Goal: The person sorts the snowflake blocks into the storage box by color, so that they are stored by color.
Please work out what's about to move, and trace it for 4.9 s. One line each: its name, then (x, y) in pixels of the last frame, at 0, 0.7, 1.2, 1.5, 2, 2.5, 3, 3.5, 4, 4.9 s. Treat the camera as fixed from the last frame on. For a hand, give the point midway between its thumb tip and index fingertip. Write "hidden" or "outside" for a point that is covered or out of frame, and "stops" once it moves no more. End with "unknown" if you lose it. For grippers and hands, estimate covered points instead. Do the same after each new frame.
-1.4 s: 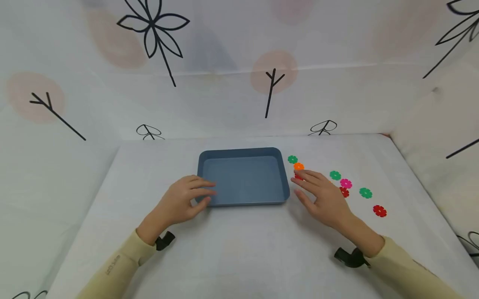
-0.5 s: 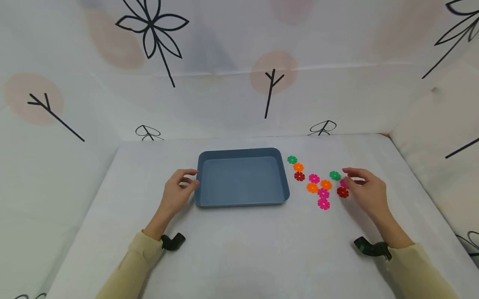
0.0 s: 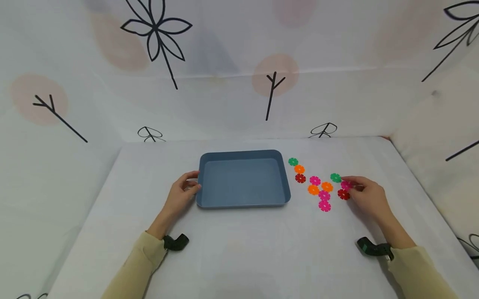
green snowflake block: (336, 178) (336, 178) (337, 176) (338, 177) (338, 176) (314, 168) (283, 161) (256, 159) (239, 164) (225, 166)
right hand: (356, 186) (345, 180) (346, 178) (349, 176) (351, 173) (327, 164) (293, 157) (267, 158) (248, 163) (233, 164)

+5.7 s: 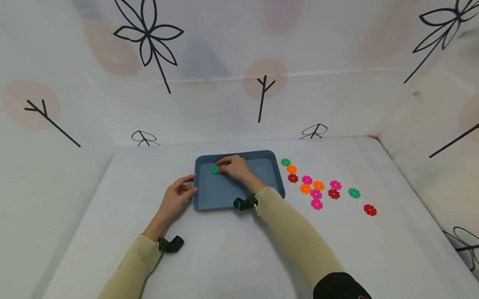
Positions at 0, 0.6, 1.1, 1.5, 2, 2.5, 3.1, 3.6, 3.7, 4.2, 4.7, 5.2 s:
right hand: (224, 167) (224, 167) (226, 161) (246, 151) (284, 149) (293, 157) stops

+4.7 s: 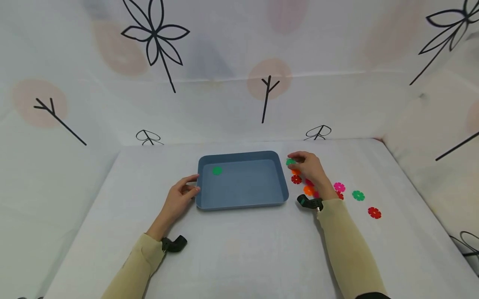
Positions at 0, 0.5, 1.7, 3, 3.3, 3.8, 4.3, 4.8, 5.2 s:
green snowflake block: (291, 163) (294, 163) (291, 158) (240, 159) (230, 168) (220, 178) stops
right hand: (296, 162) (298, 162) (302, 155) (249, 158) (239, 167) (229, 176) stops

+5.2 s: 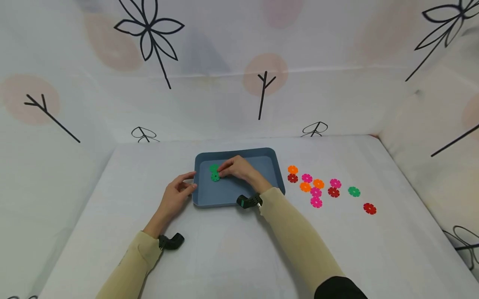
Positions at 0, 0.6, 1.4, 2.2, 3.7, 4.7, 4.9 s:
right hand: (224, 174) (224, 172) (257, 155) (336, 170) (361, 189) (364, 190) (365, 189)

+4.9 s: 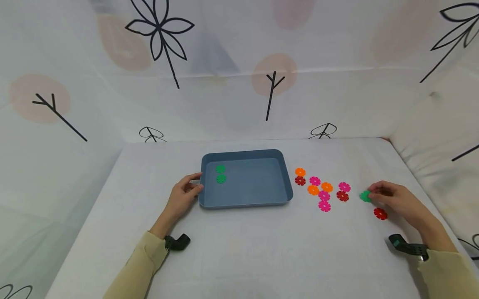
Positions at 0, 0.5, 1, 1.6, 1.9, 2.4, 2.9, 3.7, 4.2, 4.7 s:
green snowflake block: (365, 196) (367, 193) (355, 179) (310, 169) (284, 168) (250, 174) (232, 186) (224, 188) stops
right hand: (376, 194) (379, 189) (368, 177) (322, 169) (295, 168) (259, 173) (240, 183) (231, 185) (231, 184) (236, 180)

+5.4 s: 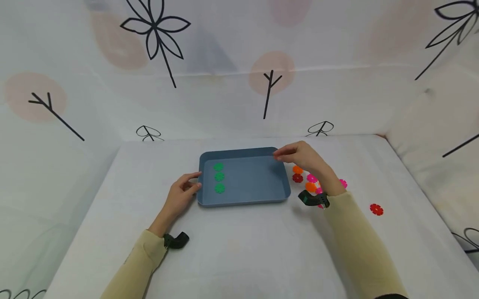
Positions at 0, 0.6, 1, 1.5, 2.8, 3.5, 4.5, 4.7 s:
orange snowflake block: (298, 169) (298, 169) (298, 169) (297, 170) (301, 168) (300, 159) (271, 156) (264, 157)
right hand: (283, 157) (308, 168) (306, 169) (306, 168) (311, 162) (312, 156) (282, 153) (275, 154)

